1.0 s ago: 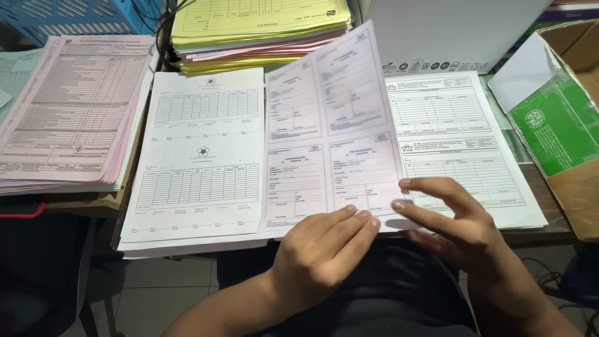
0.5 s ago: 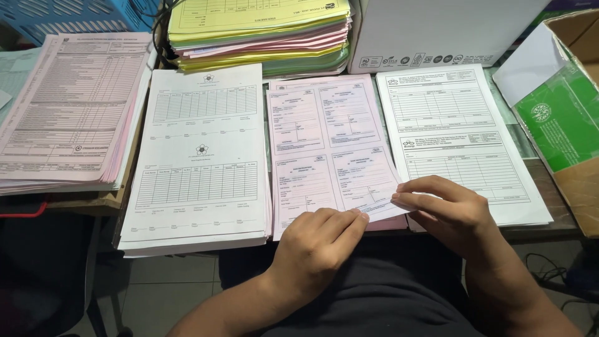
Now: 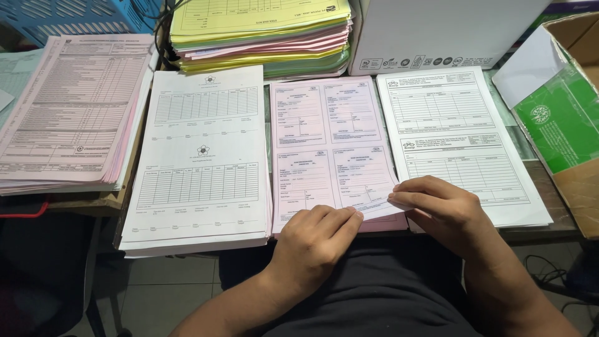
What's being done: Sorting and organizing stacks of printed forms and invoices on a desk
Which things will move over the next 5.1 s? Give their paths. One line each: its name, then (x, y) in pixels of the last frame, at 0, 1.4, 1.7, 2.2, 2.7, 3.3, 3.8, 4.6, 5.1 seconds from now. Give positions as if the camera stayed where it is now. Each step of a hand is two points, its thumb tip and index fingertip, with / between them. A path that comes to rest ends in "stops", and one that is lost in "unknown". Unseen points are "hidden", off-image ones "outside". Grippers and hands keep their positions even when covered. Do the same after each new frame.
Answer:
white form with two tables and flower logos: (202, 151) (202, 151) (202, 151) (202, 151) (199, 155) (201, 153) (228, 155) (469, 135) (449, 147)
left hand: (347, 217)/(355, 215) (366, 243)/(353, 215) (355, 235)/(352, 215) (256, 246)/(254, 213) (216, 243)/(226, 222) (217, 236)/(209, 222) (269, 232)/(275, 221) (249, 222)/(247, 211) (241, 222)/(239, 210)
right hand: (402, 206)/(393, 198) (394, 214)/(387, 201) (393, 238)/(389, 210) (399, 211)/(393, 203) (410, 199)/(400, 189) (409, 203)/(398, 190) (412, 208)/(399, 179) (537, 152)/(550, 129) (515, 157)/(542, 130)

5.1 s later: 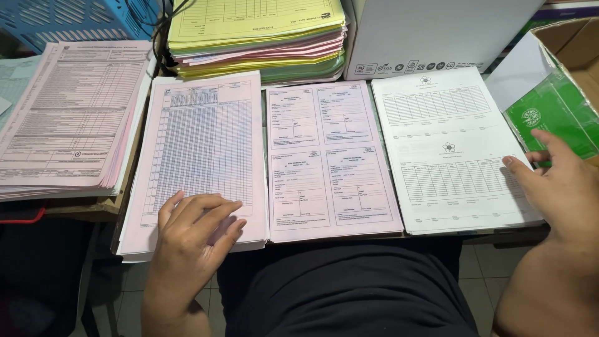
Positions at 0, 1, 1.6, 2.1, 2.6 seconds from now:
pink sheet with dense blue grid: (199, 155) (199, 155) (208, 157) (245, 157) (336, 152)
left hand: (241, 223)/(238, 211) (212, 250)/(215, 229) (206, 243)/(211, 233) (268, 231)/(285, 212) (361, 228)/(376, 212)
right hand: (510, 157)/(536, 130) (460, 189)/(459, 164) (430, 177)/(431, 176) stops

